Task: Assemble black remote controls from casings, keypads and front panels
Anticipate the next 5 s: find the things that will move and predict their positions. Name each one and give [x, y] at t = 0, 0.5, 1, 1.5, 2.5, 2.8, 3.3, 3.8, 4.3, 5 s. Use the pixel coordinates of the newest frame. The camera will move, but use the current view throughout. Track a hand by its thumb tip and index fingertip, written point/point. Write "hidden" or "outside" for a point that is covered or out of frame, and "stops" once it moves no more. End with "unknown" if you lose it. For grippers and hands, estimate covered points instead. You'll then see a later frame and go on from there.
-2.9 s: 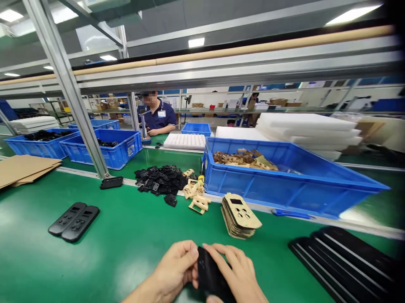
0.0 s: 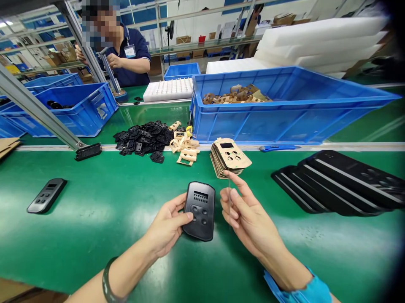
black remote casing: [200, 210] [199, 211] [199, 212] [199, 213] [200, 214] [201, 211] [199, 212] [349, 150] [384, 171] [384, 171]
black adhesive front panel: [229, 195] [218, 202] [201, 210] [201, 211] [199, 212] [201, 209] [199, 211] [349, 147] [385, 168] [385, 168]
black adhesive front panel: [232, 154] [232, 154] [232, 154] [232, 154] [232, 154] [232, 154] [232, 154] [232, 154] [225, 150] [202, 211]
left hand: [201, 218]/[199, 194] [203, 224]/[198, 193] [191, 202]/[195, 193] [190, 202]/[195, 193] [202, 214]/[195, 190] [221, 236]/[203, 193] [202, 211]/[195, 192] [201, 228]/[196, 194] [198, 219]/[198, 195] [192, 208]/[183, 209]
right hand: [229, 188]/[225, 173] [225, 189]/[222, 175] [209, 200]/[206, 184] [208, 199]/[204, 184] [205, 199]/[203, 188] [207, 196]/[205, 186] [206, 199]/[207, 188] [325, 165]/[335, 143] [239, 164]/[222, 155] [201, 220]/[194, 188]

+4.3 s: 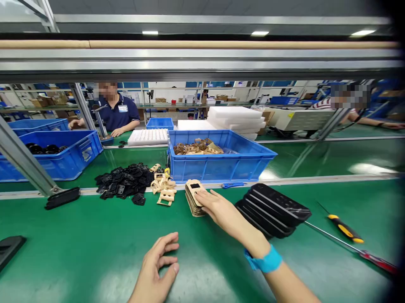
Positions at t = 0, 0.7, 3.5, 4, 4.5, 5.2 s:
black remote casing: [9, 250] [9, 250] [22, 241] [150, 229] [159, 239] [170, 258]
black adhesive front panel: [196, 191] [182, 253] hidden hidden [209, 238] [194, 239]
left hand: [179, 263]/[178, 236] [172, 249]/[165, 253] [41, 238]/[16, 239] [153, 229]/[154, 207] [158, 235]/[160, 225] [175, 264]/[170, 237]
right hand: [206, 203]/[194, 195] [182, 264]/[174, 229] unknown

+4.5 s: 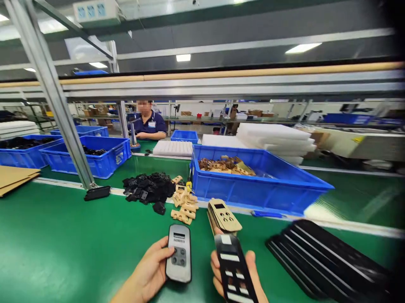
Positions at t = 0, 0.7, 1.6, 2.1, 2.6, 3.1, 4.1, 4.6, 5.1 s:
black remote casing: [179, 252] [190, 274] [193, 273] [195, 275] [197, 274] [200, 272] [344, 241] [345, 242] hidden
black adhesive front panel: [234, 269] [216, 265] [195, 278] [195, 280] [195, 279] [196, 274] [340, 237] [332, 236] hidden
stack of assembled black remotes: [323, 265] [323, 265] [323, 265] [323, 265] [323, 265] [323, 265] [323, 265] [322, 256] outside
left hand: [178, 249]/[180, 239] [194, 285]/[190, 255] [187, 262]/[193, 253] [194, 269]/[196, 250] [200, 282]/[195, 251] [213, 298]/[196, 255] [298, 282]/[294, 289] [332, 227]/[337, 253] outside/[283, 262]
right hand: [247, 252]/[218, 242] [221, 248]/[217, 234] [202, 265]/[200, 247] [200, 266]/[201, 246] [201, 266]/[200, 253] [202, 260]/[199, 248] [349, 214]/[351, 223] [372, 243]/[309, 251] outside/[329, 288]

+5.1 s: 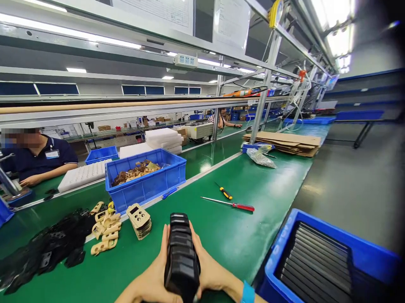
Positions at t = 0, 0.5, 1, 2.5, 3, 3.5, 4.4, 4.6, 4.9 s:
stack of assembled black remotes: [181, 257] [166, 264] [194, 276] outside hidden hidden hidden hidden hidden
beige backing paper scraps: [106, 231] [106, 231] [106, 231] [106, 231] [106, 231] [106, 231] [121, 192] [122, 188] [126, 176]
left hand: [182, 300]/[168, 224] [156, 286]/[171, 266] [204, 285]/[203, 252] outside outside [93, 265]/[120, 246] [103, 202]/[102, 200] [98, 196]/[97, 196] [114, 167]/[112, 160]
right hand: [195, 295]/[189, 220] outside/[187, 224] [339, 301]/[304, 242] outside unknown

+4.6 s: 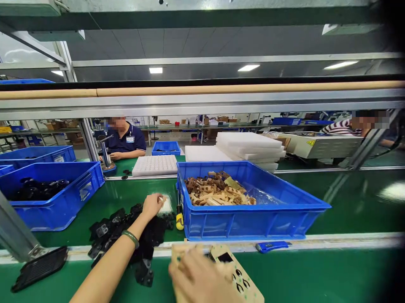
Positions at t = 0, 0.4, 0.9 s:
beige backing paper scraps: [200, 206] [208, 192] [208, 192]
left hand: [165, 198]/[163, 196] [195, 174]/[192, 164] [183, 251]/[188, 254]

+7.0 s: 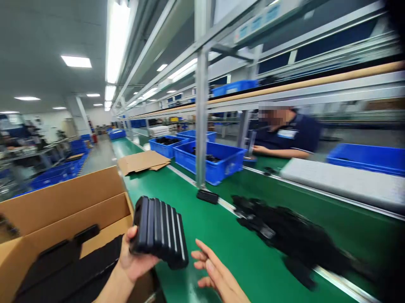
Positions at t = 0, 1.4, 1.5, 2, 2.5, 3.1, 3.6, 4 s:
batch of black remote casings: [159, 231] outside outside outside outside outside outside outside
left hand: [140, 223]/[157, 227] [228, 271]/[224, 245] [221, 262]/[216, 237] [217, 269]/[216, 246] [201, 248]/[213, 249] [205, 271]/[214, 240] [205, 271]/[210, 237] [209, 277]/[217, 247]
right hand: [208, 261]/[197, 244] outside outside outside/[236, 284] outside/[245, 297] outside/[255, 295] outside outside

